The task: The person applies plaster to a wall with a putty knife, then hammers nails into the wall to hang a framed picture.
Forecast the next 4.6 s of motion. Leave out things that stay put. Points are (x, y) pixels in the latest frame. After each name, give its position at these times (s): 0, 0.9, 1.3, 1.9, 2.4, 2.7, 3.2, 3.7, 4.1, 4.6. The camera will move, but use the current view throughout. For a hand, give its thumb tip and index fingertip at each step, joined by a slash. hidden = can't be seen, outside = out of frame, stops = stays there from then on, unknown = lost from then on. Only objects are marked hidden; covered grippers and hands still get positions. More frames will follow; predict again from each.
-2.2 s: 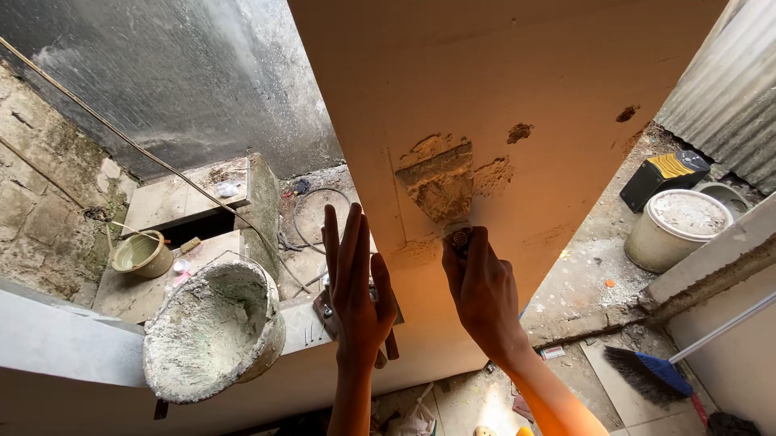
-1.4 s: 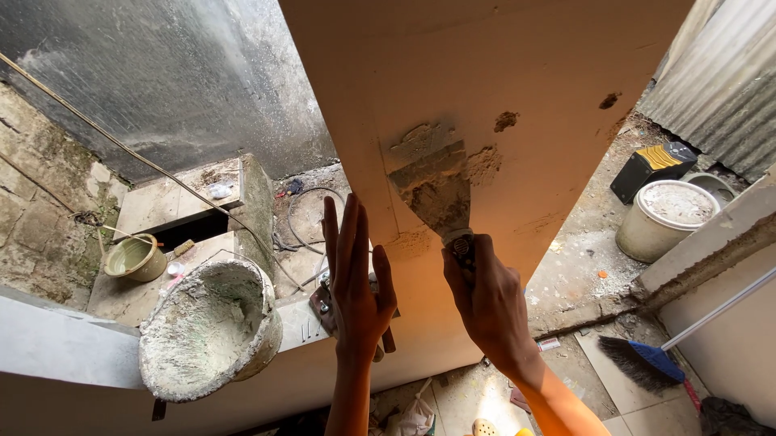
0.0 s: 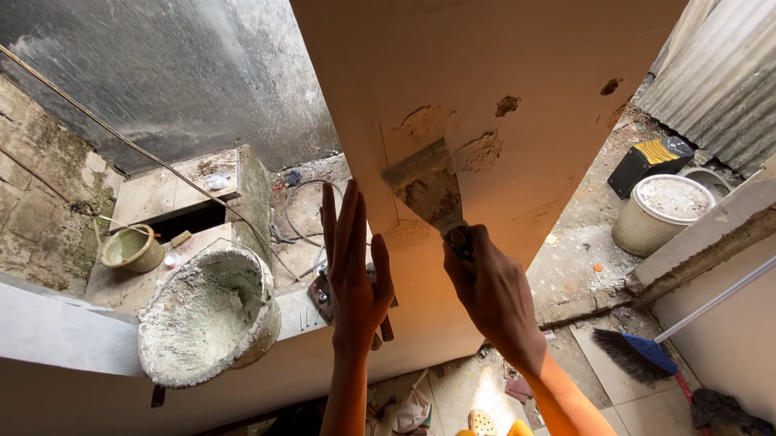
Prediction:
metal putty knife with black and yellow handle: (441, 210) (447, 194) (446, 204) (373, 308) (250, 315) (246, 326) (247, 330) (242, 342) (255, 329) (248, 345)
right hand: (447, 248)/(468, 247) (461, 220)/(449, 242) (460, 230)/(445, 250) (396, 332)/(395, 335) (263, 320)/(275, 317) (255, 324)/(274, 313) (250, 326)/(265, 318) (243, 337)/(260, 332) (264, 322)/(285, 318) (252, 343)/(276, 338)

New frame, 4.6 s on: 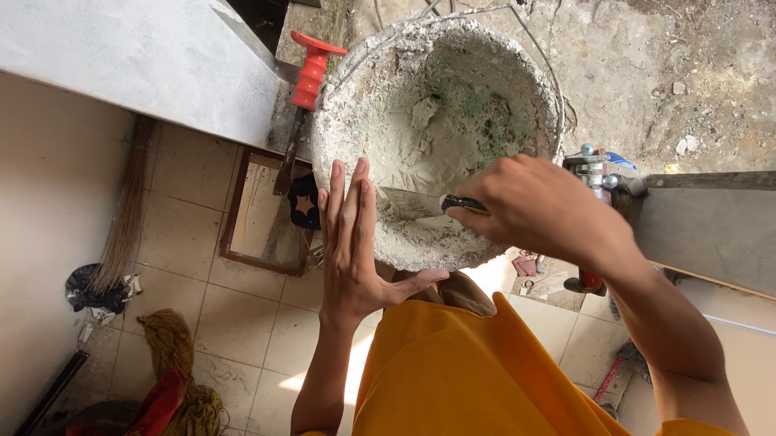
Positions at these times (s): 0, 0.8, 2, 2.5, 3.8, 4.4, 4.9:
metal putty knife with black and yellow handle: (432, 203) (450, 197) (755, 262) outside hidden hidden hidden
left hand: (446, 275)/(365, 182) (447, 279)/(364, 188) outside unknown
right hand: (449, 214)/(477, 218) (479, 205)/(479, 195) outside/(726, 254) outside unknown

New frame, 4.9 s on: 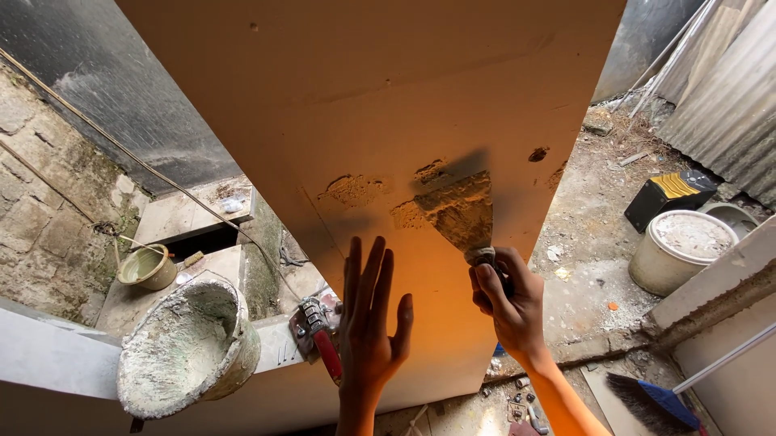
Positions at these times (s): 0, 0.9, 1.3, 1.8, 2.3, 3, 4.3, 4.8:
metal putty knife with black and yellow handle: (470, 234) (451, 216) (454, 222) (509, 251) (459, 215) (454, 218) (440, 228) (447, 219)
right hand: (484, 267)/(472, 258) (462, 247)/(453, 262) (465, 259)/(455, 269) (516, 294)/(490, 269) (461, 245)/(464, 255) (460, 251)/(459, 254) (436, 267)/(456, 258) (440, 253)/(462, 245)

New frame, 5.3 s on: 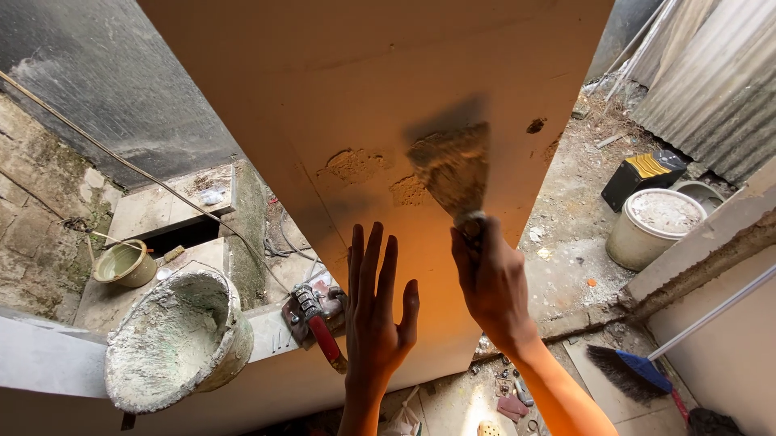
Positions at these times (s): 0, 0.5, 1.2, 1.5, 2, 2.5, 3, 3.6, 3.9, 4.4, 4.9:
metal putty knife with black and yellow handle: (463, 199) (463, 204) (453, 190) (474, 204) (473, 207) (469, 207) (461, 210) (495, 238) (520, 270) (483, 327) (383, 323)
left hand: (410, 281)/(392, 235) (414, 281)/(395, 234) (411, 281)/(395, 236) (410, 281)/(394, 235) (413, 283)/(399, 237) (412, 286)/(399, 240) (412, 286)/(395, 241) (434, 285)/(416, 241) (475, 302)/(451, 262) (449, 363)/(414, 332) (334, 390)/(304, 363)
right hand: (457, 237)/(473, 234) (458, 244)/(474, 241) (450, 226)/(466, 220) (469, 244)/(485, 243) (468, 246)/(485, 245) (465, 246)/(480, 242) (461, 251)/(476, 248) (496, 275)/(514, 275) (531, 308)/(545, 300) (505, 365)/(524, 355) (407, 349)/(405, 342)

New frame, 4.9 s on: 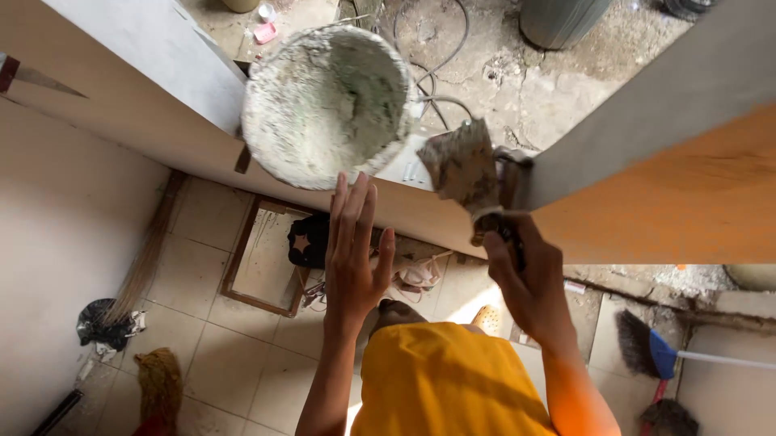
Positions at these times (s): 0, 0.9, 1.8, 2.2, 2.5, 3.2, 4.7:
metal putty knife with black and yellow handle: (477, 194) (424, 159) (412, 170) (457, 158) (551, 169) (693, 304) outside
left hand: (389, 229)/(373, 186) (419, 231)/(366, 153) (423, 226)/(360, 145) (408, 218)/(361, 142) (455, 204)/(418, 128) (727, 264)/(765, 160) outside
right hand: (490, 238)/(486, 226) (433, 168)/(447, 157) (423, 179)/(437, 170) (483, 170)/(486, 177) (570, 207)/(558, 207) (701, 354)/(704, 314) outside

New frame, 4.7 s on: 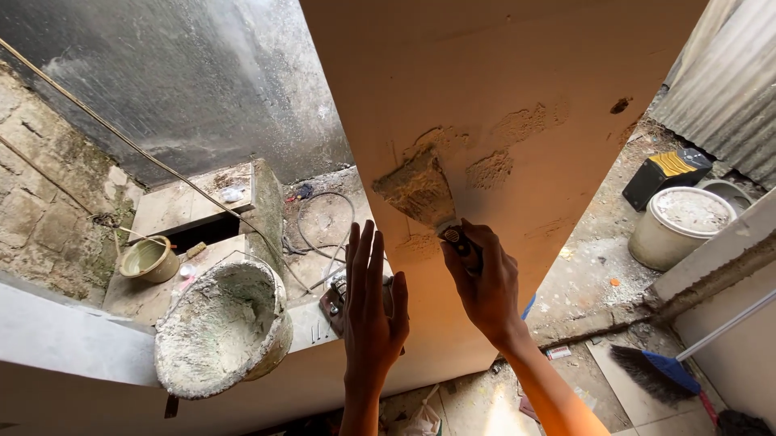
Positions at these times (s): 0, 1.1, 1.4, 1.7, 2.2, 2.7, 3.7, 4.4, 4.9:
metal putty knife with black and yellow handle: (436, 212) (440, 210) (436, 199) (448, 212) (453, 210) (444, 212) (390, 259) (356, 322) (349, 320)
left hand: (398, 272)/(377, 231) (402, 271)/(376, 232) (407, 269)/(382, 230) (408, 271)/(384, 232) (406, 275)/(380, 237) (411, 288)/(382, 252) (316, 334)/(288, 297) (314, 358)/(286, 326) (282, 371)/(256, 350)
right hand: (446, 245)/(463, 224) (450, 241)/(465, 220) (446, 233)/(461, 212) (456, 244)/(475, 225) (462, 242)/(483, 226) (455, 244)/(474, 223) (395, 292)/(413, 279) (367, 357)/(376, 336) (364, 340)/(369, 324)

